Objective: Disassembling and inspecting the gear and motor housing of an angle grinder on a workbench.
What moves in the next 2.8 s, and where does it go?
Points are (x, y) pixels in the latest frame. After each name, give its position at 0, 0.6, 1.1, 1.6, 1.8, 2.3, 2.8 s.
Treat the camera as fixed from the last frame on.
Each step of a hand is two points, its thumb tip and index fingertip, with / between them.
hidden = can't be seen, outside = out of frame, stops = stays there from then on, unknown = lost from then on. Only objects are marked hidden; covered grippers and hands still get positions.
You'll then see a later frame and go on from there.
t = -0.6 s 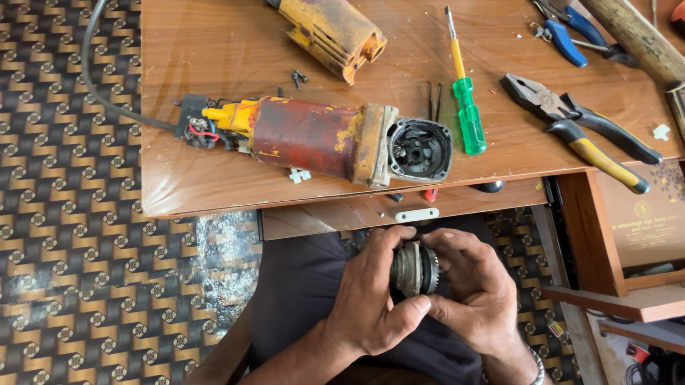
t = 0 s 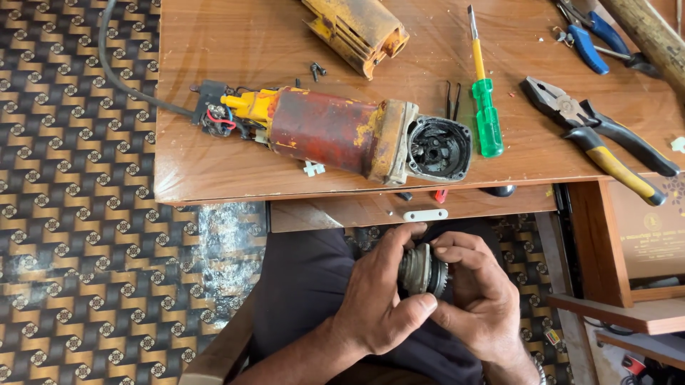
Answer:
metal bevel gear and spindle assembly: (424, 272) (422, 269) (425, 269) (422, 269) (420, 268) (421, 263) (434, 262)
left hand: (432, 300)/(415, 228) (414, 290)/(422, 224) (425, 291)/(428, 237) (426, 294)/(418, 235) (423, 293)/(417, 236) (420, 283)/(425, 238) (415, 275)/(436, 233)
right hand: (424, 305)/(440, 254) (414, 301)/(442, 241) (424, 307)/(455, 240) (425, 304)/(453, 239) (420, 303)/(450, 240) (419, 301)/(451, 238) (425, 308)/(465, 234)

